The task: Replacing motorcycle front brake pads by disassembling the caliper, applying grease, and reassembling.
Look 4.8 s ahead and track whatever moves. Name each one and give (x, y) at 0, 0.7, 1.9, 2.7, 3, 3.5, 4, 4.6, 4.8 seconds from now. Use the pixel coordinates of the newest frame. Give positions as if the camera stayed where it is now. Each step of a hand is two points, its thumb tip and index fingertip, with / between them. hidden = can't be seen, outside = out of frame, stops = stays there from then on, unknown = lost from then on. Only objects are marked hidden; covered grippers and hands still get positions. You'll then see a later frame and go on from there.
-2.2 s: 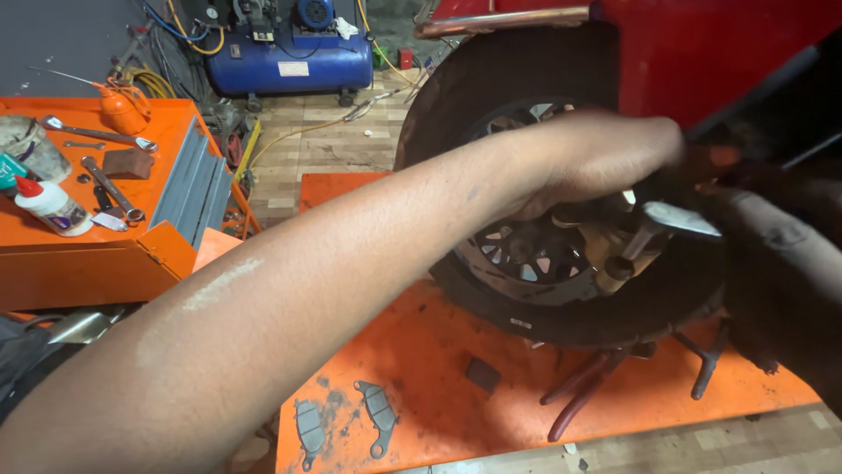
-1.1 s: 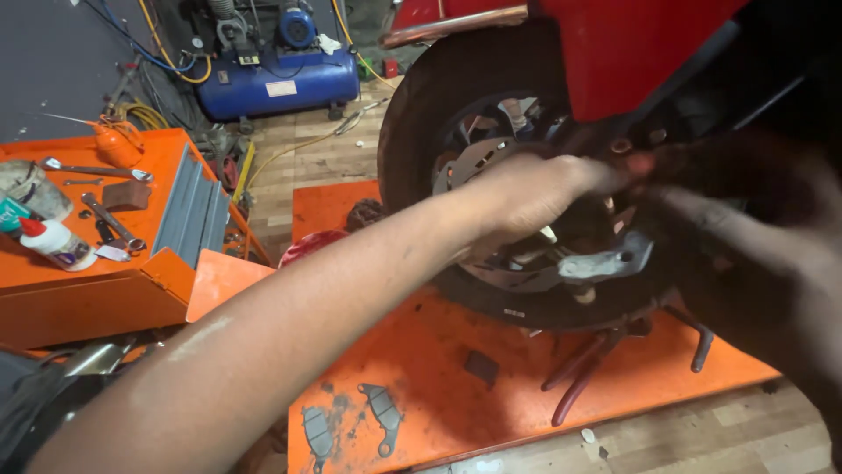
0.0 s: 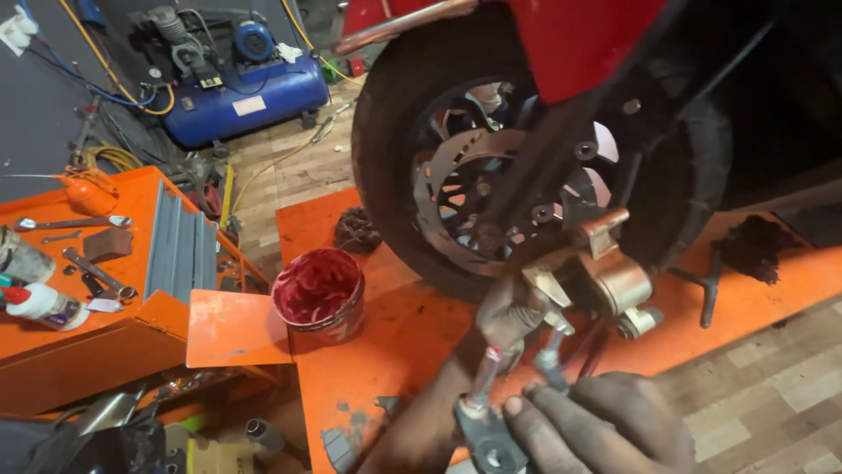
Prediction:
gold brake caliper: (605, 274) (581, 271) stops
caliper bracket with two slide pins: (507, 415) (431, 386) (364, 429) (388, 451) (394, 456) (362, 440) (349, 438) (350, 423) (346, 414)
left hand: (541, 293)/(571, 239) (431, 420)/(451, 380) (349, 436)/(373, 424) outside (376, 471)/outside (357, 446)/(360, 463) (345, 435)/(340, 453) (341, 422)/(341, 444) (334, 418)/(339, 445)
right hand: (510, 415)/(518, 398) (453, 402)/(450, 371) (451, 337)/(443, 308) (479, 438)/(442, 423) outside/(422, 473) (456, 452)/(402, 444) (421, 458)/(377, 448) (435, 456)/(378, 427) (436, 445)/(390, 420)

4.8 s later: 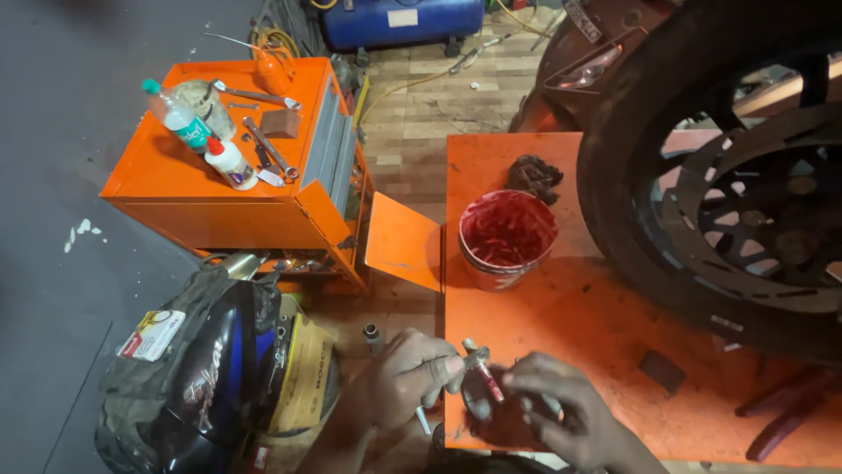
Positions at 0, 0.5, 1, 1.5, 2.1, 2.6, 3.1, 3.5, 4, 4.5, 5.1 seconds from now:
caliper bracket with two slide pins: (467, 366) (457, 355) (461, 365) (460, 369) (459, 364) (460, 365) (482, 380) (500, 399) (481, 336) (498, 368) (500, 365)
left hand: (459, 367)/(450, 392) (441, 356)/(454, 376) (428, 351)/(480, 358) (427, 351)/(482, 364) (432, 336)/(472, 346) (442, 348)/(485, 367) (482, 377)/(472, 379) (501, 397)/(502, 393) (474, 329)/(488, 326) (476, 364)/(498, 350) (485, 363)/(506, 354)
right hand: (533, 424)/(496, 385) (557, 439)/(520, 384) (543, 457)/(505, 390) (530, 439)/(505, 364) (488, 430)/(480, 351) (536, 440)/(529, 430) (553, 384)/(524, 404) (546, 431)/(520, 416) (626, 382)/(558, 363) (567, 451)/(543, 401) (541, 473)/(528, 401)

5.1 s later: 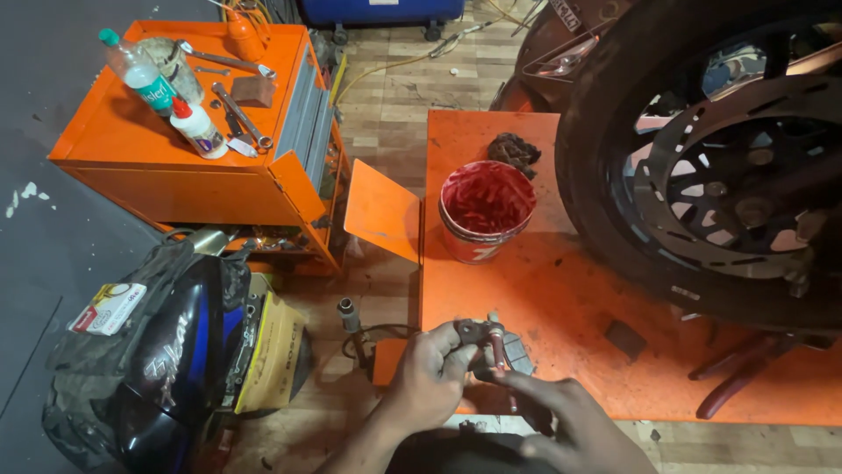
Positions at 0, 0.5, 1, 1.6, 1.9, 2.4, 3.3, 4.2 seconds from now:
caliper bracket with two slide pins: (484, 349) (422, 352) (396, 346) (428, 330) (455, 339) (461, 337) (452, 312) (428, 297)
left hand: (470, 347)/(491, 338) (415, 350)/(429, 335) (389, 343)/(402, 323) (414, 331)/(436, 315) (439, 340)/(454, 332) (439, 340)/(450, 326) (433, 303)/(442, 293) (408, 307)/(409, 284)
right hand: (521, 453)/(510, 384) (500, 301)/(524, 236) (509, 297)/(504, 255) (510, 412)/(485, 364) (481, 416)/(459, 376) (491, 415)/(479, 394) (484, 397)/(503, 330) (472, 370)/(486, 280)

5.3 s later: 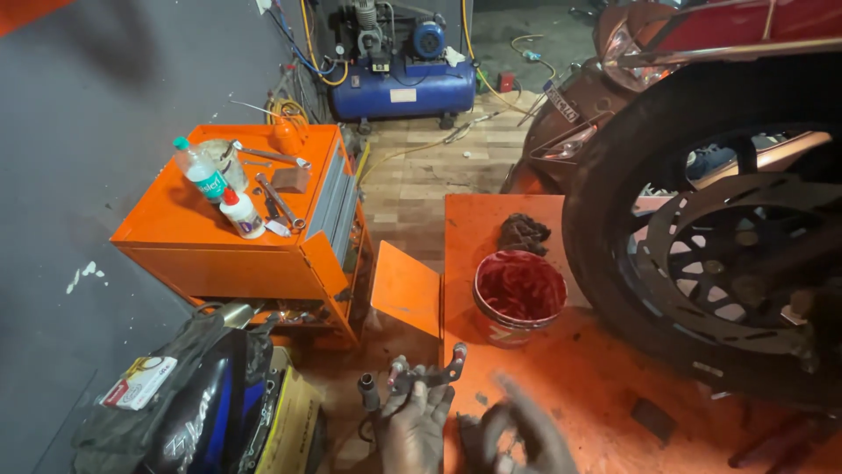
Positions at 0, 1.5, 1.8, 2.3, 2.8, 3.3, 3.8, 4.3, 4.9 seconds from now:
gold brake caliper: hidden (823, 327) (823, 327) (823, 327) (823, 327) (823, 327) (779, 340) (779, 330) (783, 334)
caliper bracket with two slide pins: (428, 374) (457, 395) (484, 400) (549, 435) (623, 430) (683, 361) (673, 332) (691, 333) (704, 344)
left hand: (419, 386)/(408, 362) (442, 386)/(450, 373) (468, 390)/(475, 373) (537, 429)/(535, 406) (607, 418)/(595, 390) (687, 346)/(681, 356) (687, 282)/(657, 304) (684, 278)/(661, 310) (694, 286)/(672, 318)
right hand: (495, 444)/(500, 377) (649, 420)/(677, 402) (806, 451)/outside outside outside outside (786, 346)/(779, 285) (799, 338)/(755, 274) (800, 337)/(756, 273)

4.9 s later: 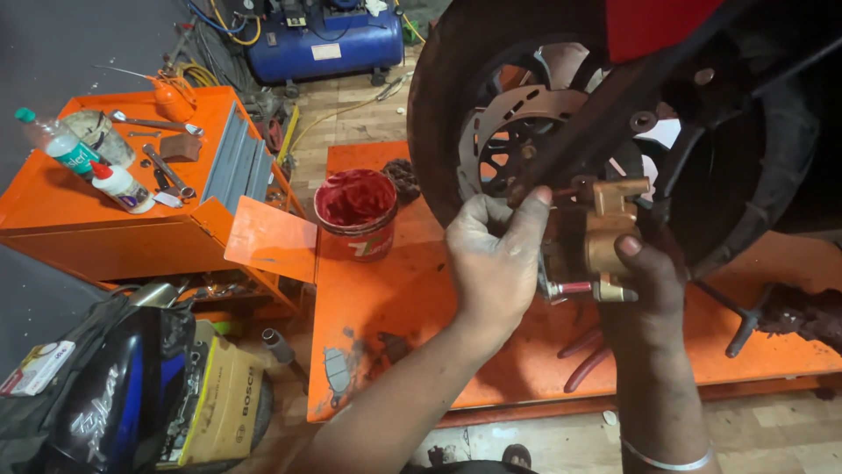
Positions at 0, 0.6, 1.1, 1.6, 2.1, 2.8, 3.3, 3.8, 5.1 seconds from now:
gold brake caliper: (612, 237) (618, 239) (611, 236) (614, 241) (612, 249) (611, 248) (631, 268) (641, 266) (623, 264)
caliper bracket with two slide pins: (545, 253) (546, 257) (545, 255) (562, 255) (561, 255) (577, 258) (613, 267) (651, 261) (612, 260)
left hand: (538, 194)/(518, 229) (546, 204)/(524, 237) (540, 199)/(527, 231) (553, 203)/(535, 233) (548, 202)/(546, 188) (575, 208)/(564, 172) (594, 240)/(603, 175) (637, 228)/(674, 203) (582, 261)/(615, 248)
right hand: (624, 238)/(610, 183) (628, 237)/(601, 193) (620, 233)/(593, 186) (626, 249)/(609, 195) (618, 254)/(618, 198) (633, 266)/(606, 228) (689, 269)/(618, 211) (710, 267)/(618, 239) (686, 356)/(678, 351)

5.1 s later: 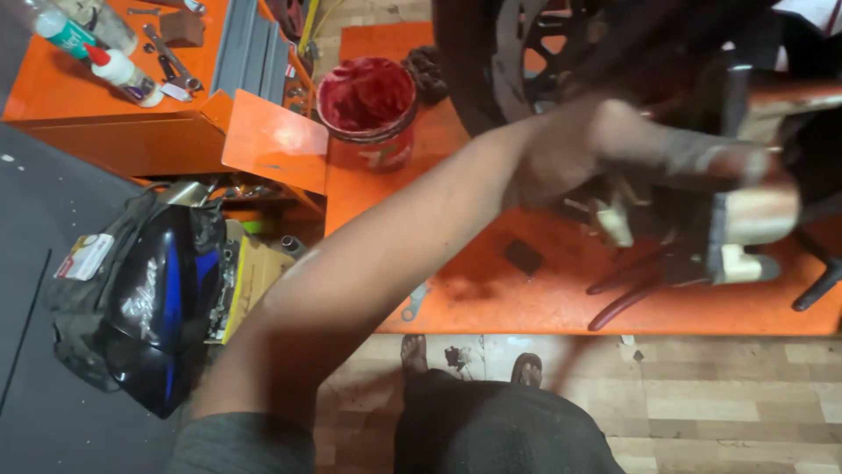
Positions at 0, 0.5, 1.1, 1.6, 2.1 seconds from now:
gold brake caliper: (737, 204) (833, 184) outside outside outside
caliper bracket with two slide pins: (717, 198) outside outside outside outside
left hand: (674, 198)/(722, 180) outside/(815, 203) outside outside outside
right hand: (751, 299)/(742, 293) (391, 322)/(391, 309) unknown

